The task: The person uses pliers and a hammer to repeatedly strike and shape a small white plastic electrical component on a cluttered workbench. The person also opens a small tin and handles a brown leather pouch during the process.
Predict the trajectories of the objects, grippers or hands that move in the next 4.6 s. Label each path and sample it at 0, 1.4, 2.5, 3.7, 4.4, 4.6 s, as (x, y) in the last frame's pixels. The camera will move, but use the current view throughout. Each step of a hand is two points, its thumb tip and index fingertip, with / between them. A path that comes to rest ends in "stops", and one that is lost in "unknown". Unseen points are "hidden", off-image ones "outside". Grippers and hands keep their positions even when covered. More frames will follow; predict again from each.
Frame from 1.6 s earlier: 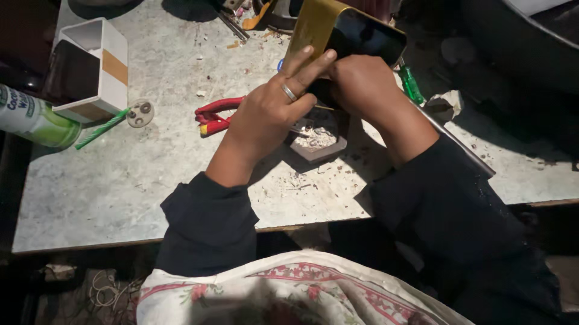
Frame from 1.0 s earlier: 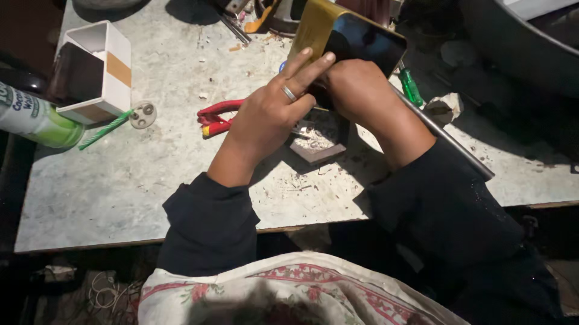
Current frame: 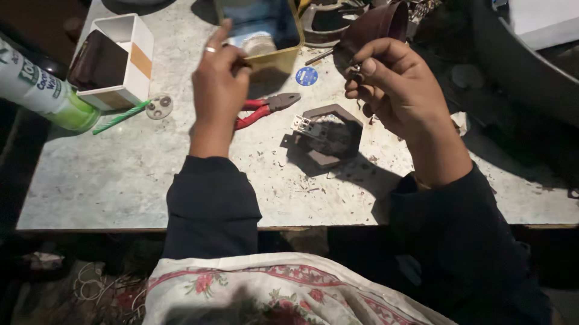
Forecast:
yellow rectangular tin: (260, 34) (235, 45) stops
small metal terminal piece: (355, 69) (324, 78) (331, 79) hidden (353, 87) (350, 87)
left hand: (245, 68)/(243, 59) (319, 86)/(319, 74) (324, 89)/(323, 82) (337, 123)/(331, 117) (277, 107)/(259, 82) (260, 122)/(249, 96)
right hand: (369, 63)/(362, 60) (332, 84)/(331, 80) (339, 84)/(341, 74) (405, 76)/(413, 65) (362, 88)/(359, 80) (358, 88)/(352, 82)

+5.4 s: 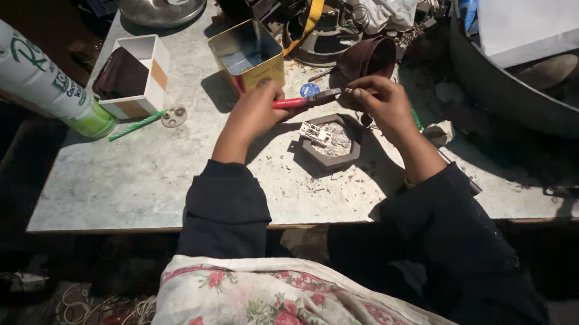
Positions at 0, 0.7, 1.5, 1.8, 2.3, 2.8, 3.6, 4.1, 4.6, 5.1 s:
red-handled pliers: (300, 102) (308, 109) (303, 97) (279, 80) (299, 115) (278, 155) (295, 158) (299, 161) (307, 170) (315, 179)
metal claw hammer: (457, 170) (457, 170) (457, 170) (457, 170) (387, 100) (420, 117) (376, 127) (403, 119) (373, 137) (399, 126)
white plastic electrical component: (316, 134) (316, 134) (316, 134) (318, 136) (363, 131) stops
small metal terminal piece: (348, 90) (352, 98) (345, 81) (321, 54) (337, 110) (329, 133) hidden hidden hidden hidden
left hand: (287, 114)/(278, 96) (297, 122)/(294, 105) (307, 110)/(287, 105) (290, 85)/(268, 87) (296, 128)/(277, 120) (269, 134)/(278, 125) (275, 121)/(278, 122) (271, 127)/(276, 126) (271, 130)/(279, 123) (269, 135)/(288, 122)
right hand: (354, 92)/(350, 87) (355, 97)/(349, 92) (352, 102)/(353, 76) (320, 147)/(317, 122) (384, 110)/(391, 99) (407, 111)/(413, 104) (379, 128)/(374, 104) (382, 126)/(374, 105) (368, 131)/(364, 109) (375, 128)/(370, 104)

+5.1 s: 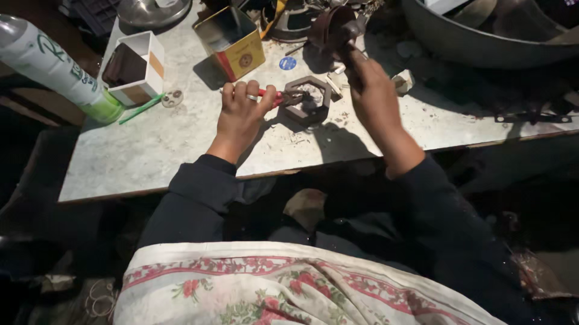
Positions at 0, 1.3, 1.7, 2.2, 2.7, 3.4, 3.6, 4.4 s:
red-handled pliers: (279, 97) (272, 102) (275, 92) (273, 91) (273, 95) (265, 66) (276, 68) (286, 87)
metal claw hammer: (353, 65) (358, 110) (363, 106) (323, 95) (344, 77) (379, 91) (384, 92) (407, 96)
left hand: (256, 103)/(270, 88) (252, 106)/(256, 103) (260, 88)/(259, 85) (260, 87)/(258, 86) (256, 94)/(258, 93) (256, 77)/(261, 60) (274, 73)/(275, 59) (273, 100)/(286, 78)
right hand: (346, 84)/(338, 63) (365, 124)/(366, 109) (360, 116)/(362, 90) (332, 98)/(317, 71) (337, 97)/(325, 69) (371, 94)/(361, 80) (349, 74)/(341, 49) (325, 73)/(321, 65)

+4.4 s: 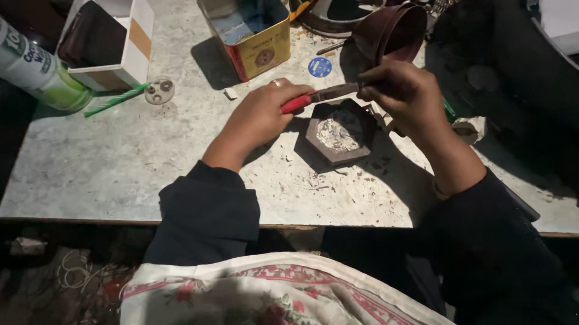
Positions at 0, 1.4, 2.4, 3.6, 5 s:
red-handled pliers: (309, 99) (314, 82) (299, 110) (298, 102) (292, 103)
metal claw hammer: (514, 199) (514, 199) (458, 152) (421, 118) (407, 99)
small metal terminal piece: (361, 86) (364, 76) (341, 110) hidden hidden
left hand: (290, 112)/(312, 88) (283, 96)/(319, 61) (274, 109)/(288, 105) (275, 101)/(277, 99) (271, 101)/(272, 99)
right hand: (367, 91)/(363, 79) (371, 83)/(367, 69) (446, 141)/(447, 117) (404, 123)/(391, 90) (393, 133)/(388, 99)

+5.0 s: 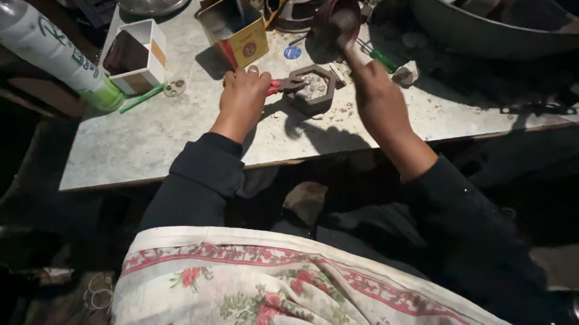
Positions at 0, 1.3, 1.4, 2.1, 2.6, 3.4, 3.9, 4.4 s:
red-handled pliers: (277, 86) (280, 62) (277, 67) (281, 56) (282, 59) (274, 54) (275, 54) (278, 59)
metal claw hammer: (351, 52) (428, 101) stops
small metal terminal piece: hidden hidden hidden (324, 56) (328, 57) (315, 47) (315, 48) (320, 56)
left hand: (260, 87)/(261, 85) (272, 82)/(281, 63) (272, 87)/(279, 70) (272, 85)/(275, 64) (274, 87)/(278, 67) (271, 88)/(269, 61) (267, 80)/(268, 58) (271, 84)/(271, 63)
right hand: (354, 89)/(343, 61) (342, 61)/(336, 34) (322, 56)/(317, 35) (329, 63)/(327, 60) (332, 61)/(329, 55) (399, 42)/(398, 31) (394, 73)/(398, 59) (374, 56)/(382, 48)

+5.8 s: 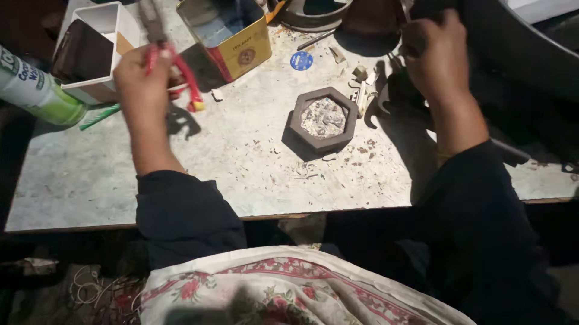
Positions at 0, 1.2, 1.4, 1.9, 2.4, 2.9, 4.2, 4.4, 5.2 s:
yellow rectangular tin: (226, 36) (223, 48) (214, 47) (201, 42) stops
red-handled pliers: (161, 50) (159, 130) (159, 130) (159, 130) (179, 105) (150, 89) (261, 102) (260, 104) (264, 107)
white plastic electrical component: (363, 96) (349, 83) (355, 68) (326, 107) (338, 91) (329, 70) (311, 88) (309, 91) (311, 93)
green-handled screwdriver: (407, 41) hidden hidden (402, 82) stops
left hand: (166, 51)/(168, 54) (209, 54)/(206, 39) (207, 54)/(195, 27) (180, 78)/(141, 57) (200, 119)/(162, 115) (153, 93)/(153, 102) (261, 114)/(251, 112) (261, 115)/(253, 110) (268, 118)/(260, 113)
right hand: (400, 50)/(400, 29) (359, 93)/(348, 81) (358, 76)/(358, 66) (334, 106)/(329, 96) (338, 90)/(328, 81) (343, 76)/(340, 59) (333, 98)/(340, 99) (334, 101)/(338, 102) (330, 99)/(343, 101)

